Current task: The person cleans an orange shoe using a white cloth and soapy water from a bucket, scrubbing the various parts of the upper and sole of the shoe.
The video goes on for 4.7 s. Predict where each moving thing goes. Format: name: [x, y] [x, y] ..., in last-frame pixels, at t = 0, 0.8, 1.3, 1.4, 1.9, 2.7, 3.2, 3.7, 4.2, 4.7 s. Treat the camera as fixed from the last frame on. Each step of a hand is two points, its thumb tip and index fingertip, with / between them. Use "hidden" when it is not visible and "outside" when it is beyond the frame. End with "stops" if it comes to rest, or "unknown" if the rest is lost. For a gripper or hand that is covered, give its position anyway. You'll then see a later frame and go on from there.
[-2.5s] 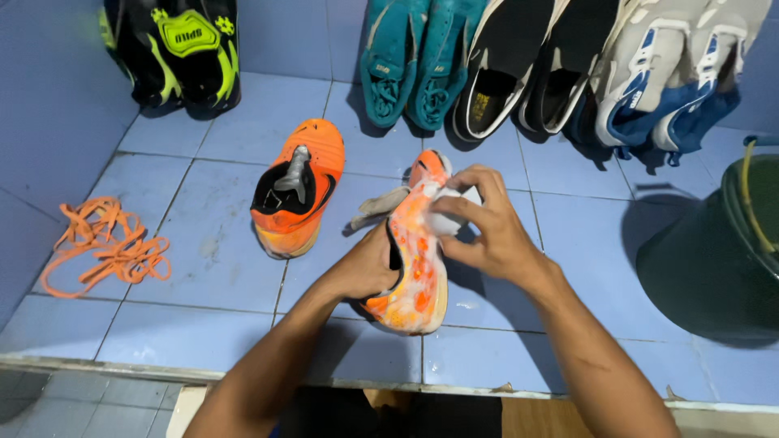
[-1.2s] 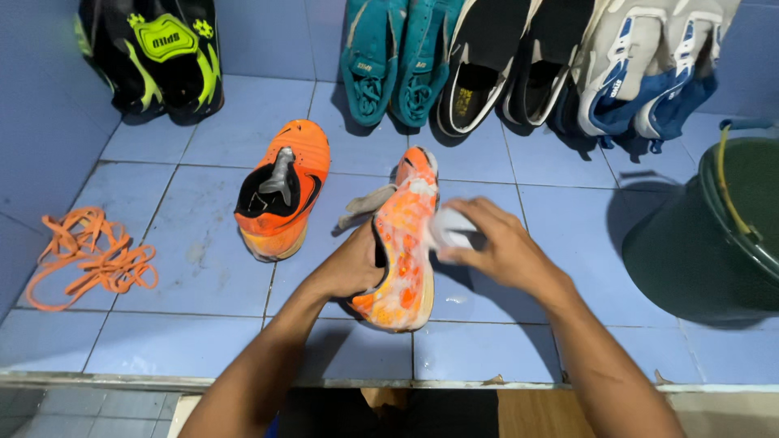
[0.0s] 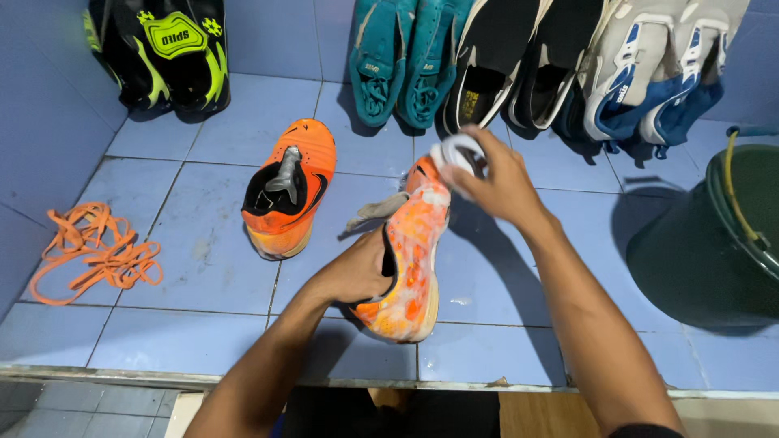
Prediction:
white scrub brush: [458, 158] [449, 165] [439, 150] [438, 148] [441, 155] [447, 154] [459, 167] [464, 172] [453, 153] [449, 140]
right hand: [446, 183]/[456, 139] [445, 185]/[438, 145] [435, 173]/[430, 134] [432, 168]/[430, 129] [433, 171]/[428, 132] [440, 171]/[437, 134] [451, 183]/[445, 149] [456, 182]/[447, 145] [446, 170]/[443, 134] [441, 160]/[442, 124]

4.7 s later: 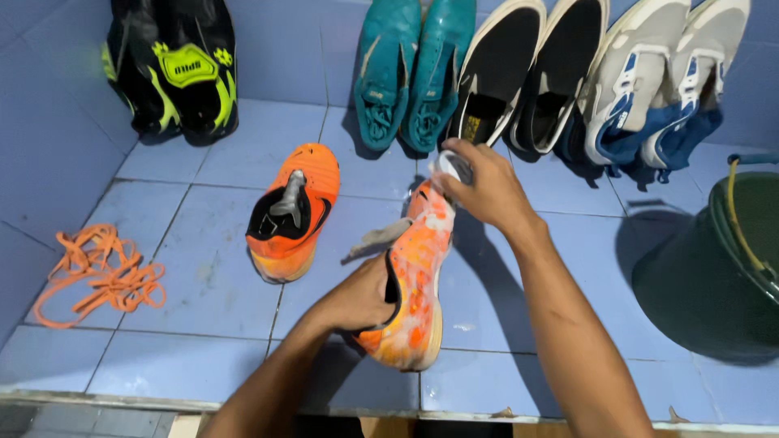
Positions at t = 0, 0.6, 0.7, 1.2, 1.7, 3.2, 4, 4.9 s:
white scrub brush: [450, 170] [469, 197] [472, 203] [462, 198] [447, 270] [425, 235] [431, 289] [433, 237]
right hand: [443, 190]/[443, 155] [458, 208]/[452, 176] [464, 215]/[456, 184] [452, 225]/[448, 184] [429, 285]/[430, 238] [417, 266]/[412, 220] [418, 310]/[411, 260] [423, 274]/[422, 227]

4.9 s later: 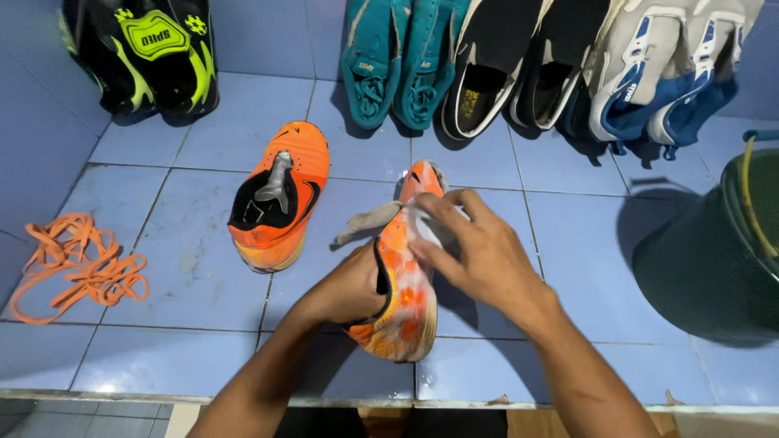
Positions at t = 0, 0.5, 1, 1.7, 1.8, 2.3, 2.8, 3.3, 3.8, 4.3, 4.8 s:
white scrub brush: [428, 227] [406, 270] [422, 228] [426, 284] [433, 292] [432, 261] [429, 303] [441, 263] [424, 277] [437, 278] [431, 258]
left hand: [406, 297]/[422, 246] [402, 302]/[420, 256] [409, 302]/[419, 250] stops
right hand: [418, 267]/[417, 217] [401, 293]/[390, 240] [408, 262]/[412, 208] [412, 313]/[417, 258] [416, 320]/[419, 267] [415, 298]/[420, 245] [412, 328]/[412, 272] [421, 303]/[423, 250] [410, 306]/[414, 253] [420, 309]/[420, 256] [414, 293]/[420, 241]

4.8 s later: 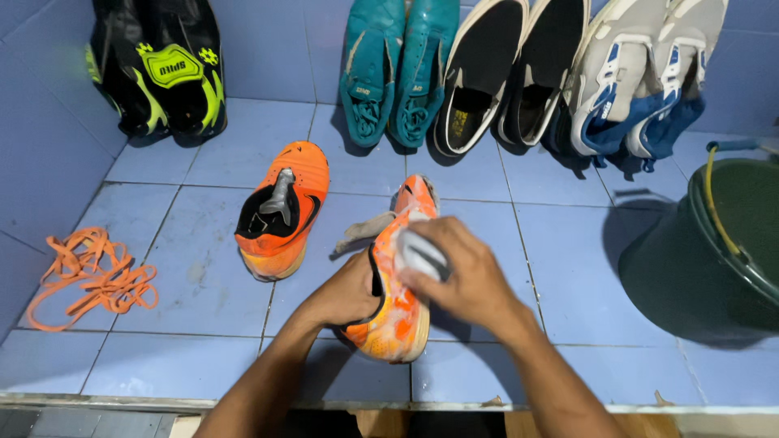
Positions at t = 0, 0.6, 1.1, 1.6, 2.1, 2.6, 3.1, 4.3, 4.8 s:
soapy orange shoe: [392, 271] [401, 274] [397, 273] [402, 230] [393, 211] [387, 209] [402, 225] [405, 230] [395, 230]
white scrub brush: [420, 255] [448, 290] [464, 311] [485, 267] [475, 296] [471, 259] [480, 294] [474, 290] [469, 258]
left hand: [406, 304]/[413, 250] [412, 308]/[415, 259] [400, 300]/[413, 287] [445, 281]/[452, 263] [441, 276]/[446, 256] [438, 266]/[440, 249] [444, 251]/[438, 227] [418, 258]/[397, 216] [421, 260]/[403, 219]
right hand: [405, 288]/[410, 240] [431, 320]/[431, 269] [456, 337]/[475, 283] [471, 294]/[498, 258] [459, 308]/[483, 269] [457, 287]/[490, 251] [456, 315]/[493, 288] [456, 308]/[498, 268] [447, 286]/[493, 242]

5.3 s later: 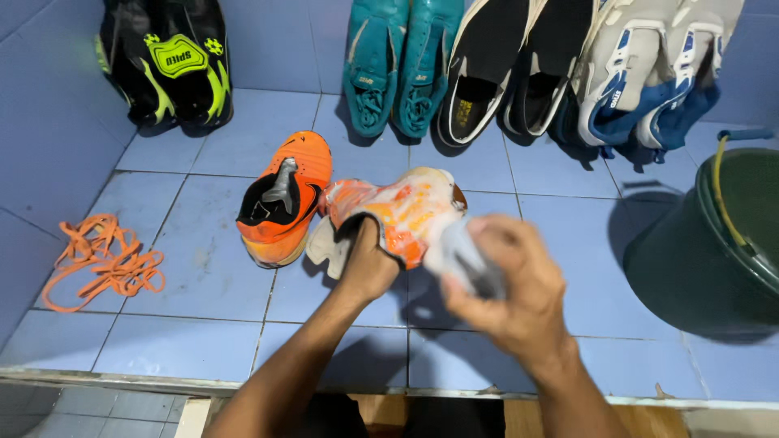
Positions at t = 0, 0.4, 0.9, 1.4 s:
white scrub brush: [466, 259] [476, 233] [508, 251] [466, 281]
left hand: [417, 235]/[407, 200] [431, 245]/[440, 203] [448, 265]/[458, 240] [448, 266]/[444, 242]
right hand: [443, 280]/[469, 236] [457, 266]/[485, 218] [482, 280]/[503, 228] [457, 303]/[476, 254]

